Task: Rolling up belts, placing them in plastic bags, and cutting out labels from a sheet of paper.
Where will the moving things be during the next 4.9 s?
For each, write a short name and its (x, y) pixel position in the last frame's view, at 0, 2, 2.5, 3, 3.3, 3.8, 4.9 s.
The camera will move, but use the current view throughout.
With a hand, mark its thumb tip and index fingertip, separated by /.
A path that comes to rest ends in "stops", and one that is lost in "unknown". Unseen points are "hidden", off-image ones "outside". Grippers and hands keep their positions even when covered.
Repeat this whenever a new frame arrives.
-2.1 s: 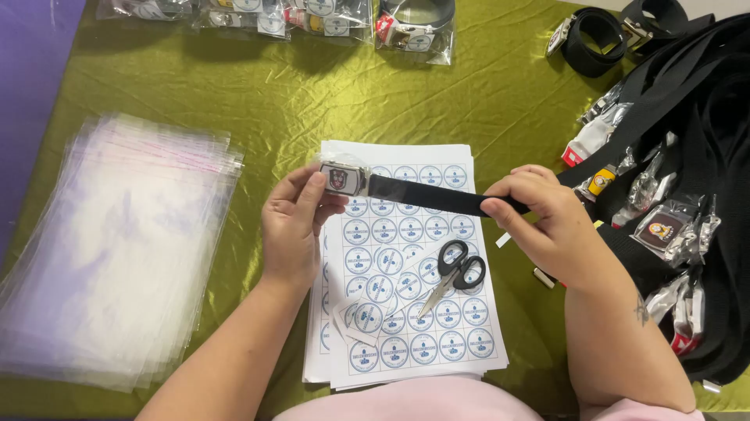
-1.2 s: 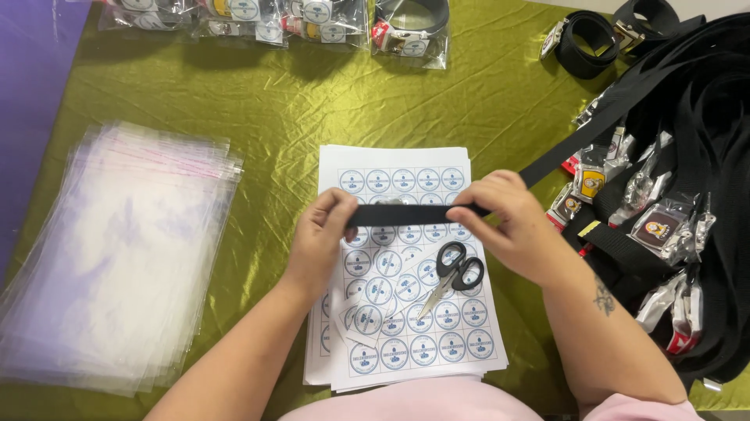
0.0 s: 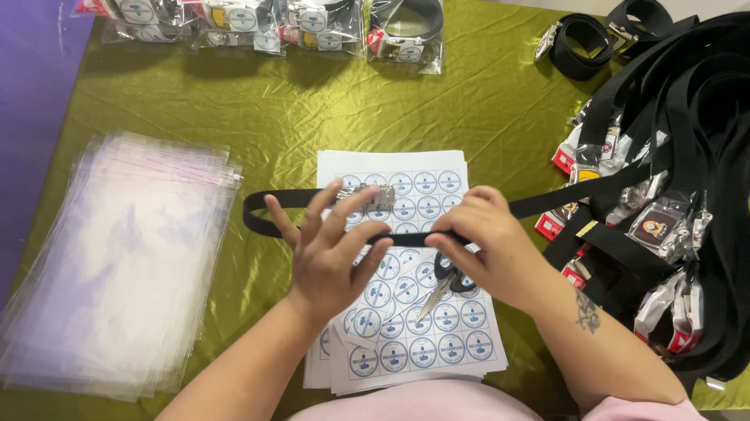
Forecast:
black belt with metal buckle: (381, 237) (348, 226) (349, 229) (342, 222) (333, 222) (336, 222) (358, 214)
left hand: (391, 241)/(386, 231) (408, 248)/(397, 250) (400, 246)/(401, 250) (397, 241)/(398, 242) (392, 242)/(391, 236) (391, 246)/(395, 230) (377, 240)/(375, 230)
right hand: (430, 237)/(433, 232) outside/(469, 395) (479, 180)/(493, 141) (444, 188)/(436, 192) (416, 226)/(401, 210) (433, 234)/(434, 243) (439, 220)/(433, 214)

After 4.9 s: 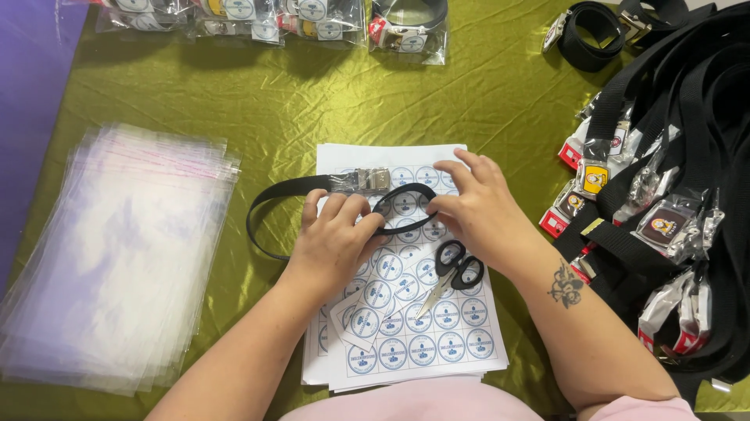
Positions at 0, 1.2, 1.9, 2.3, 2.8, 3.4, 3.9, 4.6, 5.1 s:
black belt with metal buckle: (357, 210) (368, 204) (381, 205) (392, 203) (395, 202) (403, 198) (407, 192) (421, 175) (418, 177)
left hand: (377, 237)/(375, 227) (394, 243)/(396, 223) (390, 249)/(387, 230) (398, 245)/(394, 229) (355, 216)/(356, 196) (372, 216)/(375, 187) (377, 225)/(388, 200) (264, 168)/(217, 128) (233, 176)/(218, 157)
right hand: (440, 217)/(434, 211) (429, 239)/(423, 225) (422, 239)/(413, 232) (420, 241)/(415, 232) (412, 242)/(404, 228) (438, 227)/(427, 218) (425, 233)/(415, 227) (422, 219)/(433, 201) (438, 226)/(439, 207)

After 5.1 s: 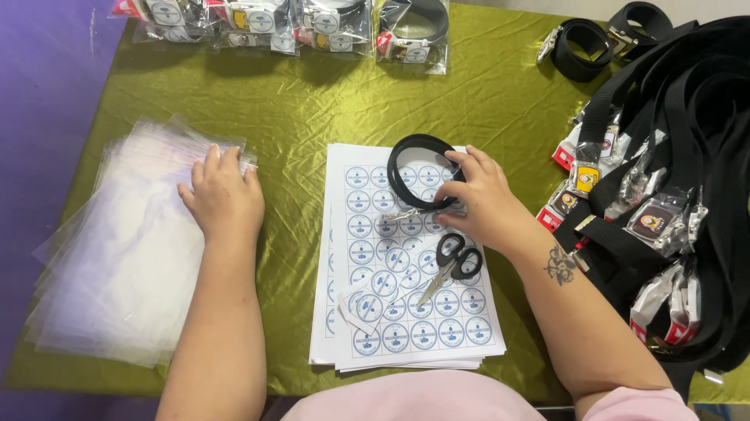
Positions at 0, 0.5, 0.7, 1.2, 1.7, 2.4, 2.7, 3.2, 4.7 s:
black belt with metal buckle: (422, 174) (446, 172) (453, 170) (457, 163) (454, 160) (402, 201) (417, 189) (410, 188) (424, 173)
clear plastic bag: (146, 228) (269, 139) (327, 147) (326, 148) (325, 147) (345, 134) (352, 123) (356, 118) (376, 119)
left hand: (251, 172)/(238, 154) (333, 183)/(352, 173) (377, 219)/(387, 217) (361, 202)/(366, 198) (345, 197)/(357, 183) (356, 193)/(368, 161) (366, 201)/(389, 173) (398, 215)/(427, 195) (345, 235)/(247, 180)
right hand: (440, 220)/(441, 202) (445, 206)/(459, 200) (452, 203)/(466, 197) (461, 196)/(473, 194) (467, 186)/(480, 192) (429, 226)/(442, 229) (437, 214)/(450, 220) (428, 216)/(440, 222) (447, 208)/(462, 216)

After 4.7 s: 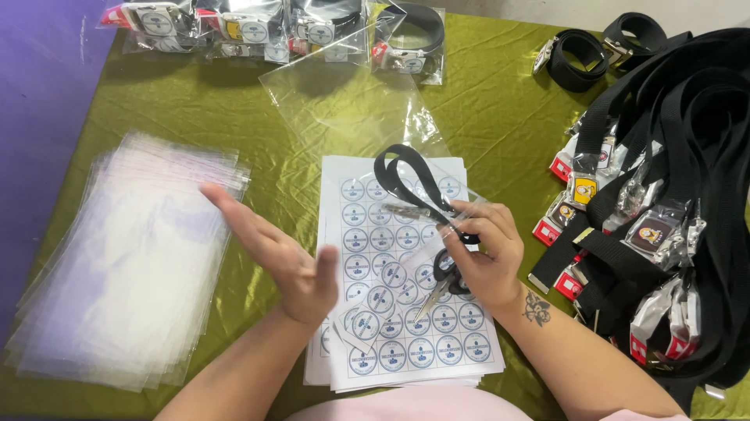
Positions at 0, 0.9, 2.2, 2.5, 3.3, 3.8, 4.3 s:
black belt with metal buckle: (418, 189) (385, 207) (389, 211) (372, 207) (361, 195) (369, 199) (380, 197)
clear plastic bag: (369, 134) (350, 174) (372, 199) (360, 200) (355, 196) (361, 201) (370, 199)
left hand: (336, 257)/(234, 202) (382, 226)/(370, 196) (369, 210)/(386, 205) (325, 193)/(353, 189) (318, 189)/(350, 184) (325, 193)/(358, 191) (352, 201)/(370, 203)
right hand: (443, 225)/(457, 233) (406, 248)/(413, 242) (408, 254)/(407, 237) (408, 255)/(408, 222) (416, 243)/(422, 219) (413, 247)/(419, 224) (434, 230)/(436, 214)

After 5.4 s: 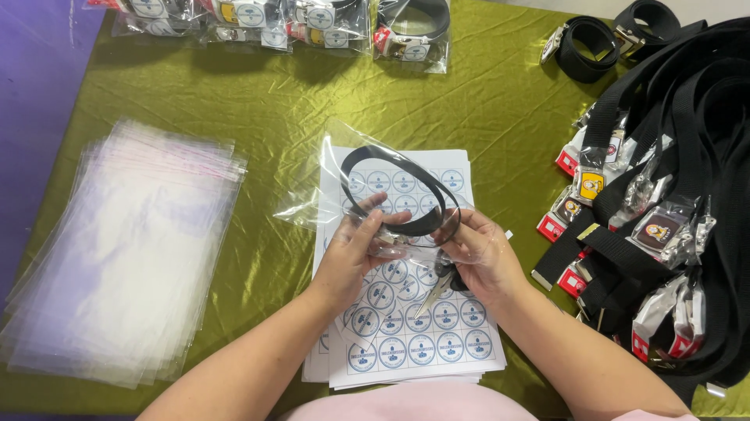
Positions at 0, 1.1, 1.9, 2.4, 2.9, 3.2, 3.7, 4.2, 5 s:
black belt with metal buckle: (398, 196) (376, 195) (390, 195) (401, 190) (393, 199) (403, 201) (403, 200) (411, 194) (382, 182)
clear plastic bag: (387, 199) (369, 198) (390, 205) (409, 214) (409, 221) (420, 230) (420, 231) (427, 225) (411, 196)
left hand: (376, 212)/(385, 198) (353, 196)/(359, 209) (381, 213)/(383, 194) (327, 204)/(383, 193) (330, 192)/(376, 181) (394, 229)/(399, 192) (400, 238)/(399, 191) (382, 225)/(394, 192) (346, 200)/(344, 177)
right hand: (440, 224)/(444, 218) (411, 242)/(404, 214) (412, 254)/(403, 242) (418, 249)/(413, 237) (408, 259)/(402, 250) (406, 264)/(409, 256) (411, 262)/(407, 252) (416, 257)/(416, 247) (430, 227)/(423, 212)

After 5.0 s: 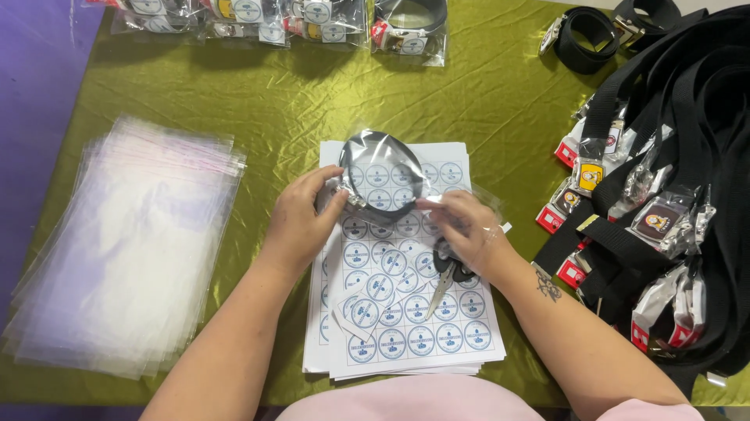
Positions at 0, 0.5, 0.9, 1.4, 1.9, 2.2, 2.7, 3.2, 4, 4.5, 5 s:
black belt with metal buckle: (381, 175) (371, 154) stops
clear plastic bag: (410, 189) (405, 157) stops
black-handled scissors: (446, 275) (446, 275) (446, 275) (455, 244) (446, 221) (433, 220) (435, 212) (439, 207) (424, 232) (431, 251) (419, 255)
short paper strip of round labels: (379, 287) (379, 287) (379, 287) (379, 287) (379, 287) (379, 287) (367, 256) (375, 253) (341, 187) (389, 218) (388, 230)
left hand: (344, 193)/(343, 170) (348, 194)/(337, 166) (386, 251)/(375, 236) (379, 286)/(382, 243) (371, 272)/(366, 243) (368, 266)/(370, 236) (367, 263)/(353, 242) (376, 249)/(377, 246) (338, 196)/(367, 178) (373, 217)/(383, 218) (381, 228)/(392, 205)
right hand: (429, 220)/(422, 205) (519, 172)/(527, 140) (464, 226)/(449, 227) (483, 256)/(477, 238) (450, 250)/(450, 228) (441, 249)/(441, 231) (441, 241)/(442, 224) (442, 240)/(441, 226) (442, 253)/(443, 231) (441, 298)/(440, 277) (447, 301)/(429, 286)

